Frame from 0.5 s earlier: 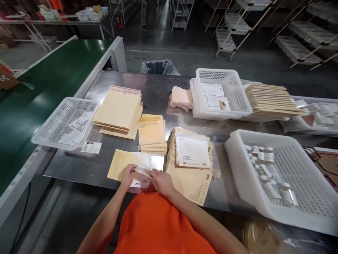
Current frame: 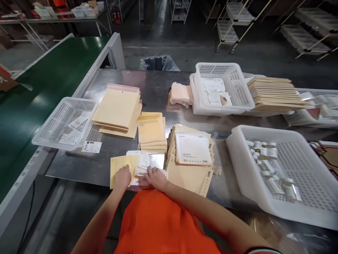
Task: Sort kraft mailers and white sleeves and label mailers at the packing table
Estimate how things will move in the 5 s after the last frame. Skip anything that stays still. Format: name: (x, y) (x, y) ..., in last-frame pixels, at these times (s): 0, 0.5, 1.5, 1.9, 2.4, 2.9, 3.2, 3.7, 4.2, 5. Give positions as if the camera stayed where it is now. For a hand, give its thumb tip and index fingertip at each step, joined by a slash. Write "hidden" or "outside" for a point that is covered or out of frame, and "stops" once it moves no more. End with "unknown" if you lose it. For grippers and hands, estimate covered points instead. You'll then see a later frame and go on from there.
small yellow kraft mailer: (124, 170) (121, 155) (126, 160) (130, 166) (135, 181) (145, 184) (147, 183) (154, 177) (160, 172) (149, 179)
left hand: (128, 170)/(130, 169) (128, 169)/(129, 168) (134, 171)/(134, 167) (146, 182)/(146, 180) (143, 168)/(147, 171) (156, 172)/(159, 172) (160, 174)/(161, 174) (162, 174)/(159, 178) (160, 175)/(166, 180) (149, 175)/(144, 164)
right hand: (149, 176)/(147, 176) (143, 170)/(144, 170) (144, 171)/(142, 169) (150, 180)/(145, 159) (156, 195)/(138, 176) (166, 181)/(158, 172) (165, 179)/(162, 180) (171, 181)/(170, 183) (173, 179)/(170, 168) (189, 180)/(179, 177)

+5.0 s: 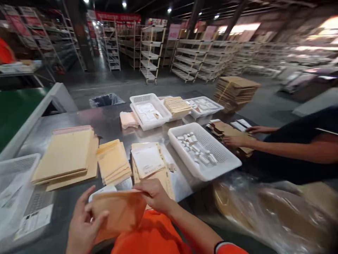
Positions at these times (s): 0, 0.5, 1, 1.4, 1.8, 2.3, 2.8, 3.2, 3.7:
small yellow kraft mailer: (117, 213) (219, 150) (202, 156) stops
white rounded flat packet: (104, 192) (104, 192) (104, 192) (104, 192) (104, 192) (104, 203) (96, 212) (94, 204) hidden
white printed sleeve: (148, 159) (148, 159) (148, 159) (150, 158) (154, 165) (137, 182) (122, 194) (114, 204) hidden
left hand: (106, 207)/(102, 199) (102, 208)/(101, 212) (112, 207)/(111, 211) (105, 191)/(107, 193) (111, 175)/(108, 167) (99, 216)/(89, 218) (87, 219)/(87, 227) (94, 209)/(94, 215) unknown
right hand: (137, 191)/(133, 193) (213, 166)/(228, 163) (167, 165)/(168, 165) (166, 161)/(168, 164) (166, 171)/(168, 170) (148, 188)/(147, 186) (131, 195)/(131, 193) (127, 199)/(128, 196) (166, 170)/(165, 171)

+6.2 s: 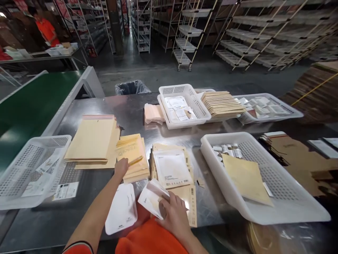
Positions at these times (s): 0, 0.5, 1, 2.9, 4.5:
white printed sleeve: (154, 198) (153, 205) (141, 199) (133, 217) hidden
small yellow kraft mailer: (129, 150) hidden hidden (113, 190) (130, 217)
right hand: (158, 218)/(161, 205) (152, 234)/(162, 216) (141, 226)/(147, 206) (130, 205)/(133, 179) (134, 213)/(134, 204)

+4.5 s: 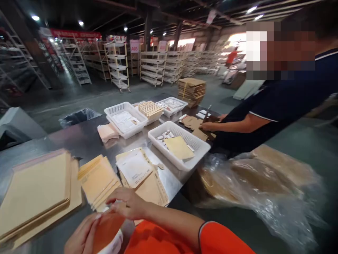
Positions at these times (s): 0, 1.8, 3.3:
small yellow kraft mailer: (106, 227) (174, 142) (174, 142)
white rounded flat packet: (114, 243) (100, 237) (112, 217)
left hand: (102, 220)/(106, 217) (104, 236)/outside (97, 222)/(91, 226)

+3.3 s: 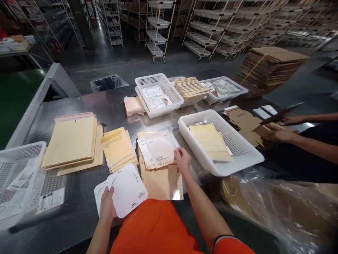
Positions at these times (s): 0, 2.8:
white rounded flat packet: (127, 190) (119, 183)
white printed sleeve: (161, 147) (130, 179)
left hand: (113, 186)/(108, 185) (138, 179)/(142, 184)
right hand: (175, 151)/(175, 153) (136, 189)/(139, 179)

